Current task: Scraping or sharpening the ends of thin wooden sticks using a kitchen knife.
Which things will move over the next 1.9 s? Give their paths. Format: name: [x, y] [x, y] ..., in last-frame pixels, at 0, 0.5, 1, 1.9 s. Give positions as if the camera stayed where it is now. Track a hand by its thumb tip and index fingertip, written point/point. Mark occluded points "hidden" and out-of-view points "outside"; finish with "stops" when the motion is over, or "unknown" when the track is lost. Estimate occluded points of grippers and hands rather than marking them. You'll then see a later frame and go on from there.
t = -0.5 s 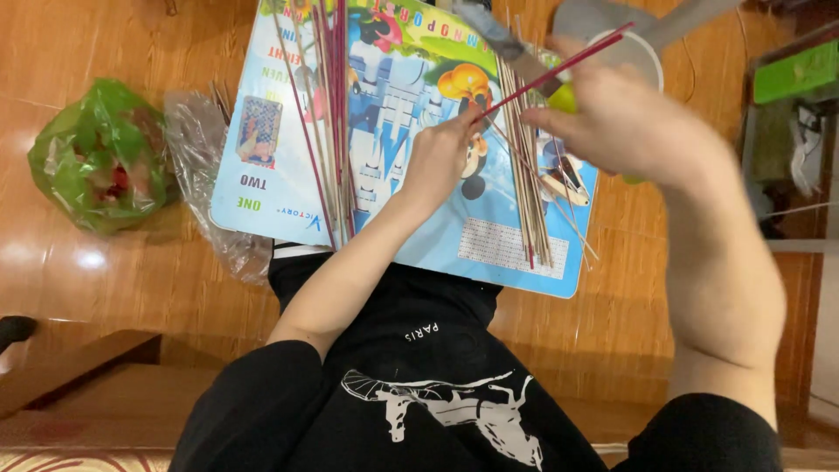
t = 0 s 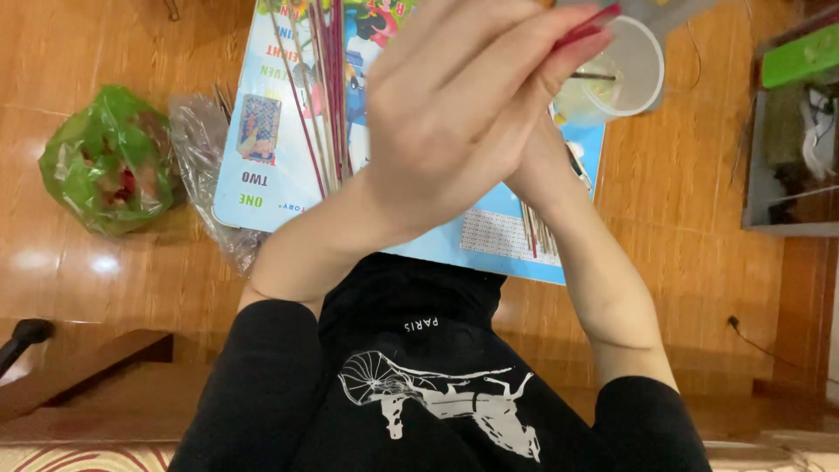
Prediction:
kitchen knife with green handle: [555, 145] [562, 189] [528, 145] [498, 152]
bundle of pale wooden sticks: [535, 226] [535, 226] [550, 115] [534, 136]
right hand: [488, 128]/[487, 109] [548, 208]/[575, 178] [514, 159]/[539, 129] [483, 166]/[510, 123]

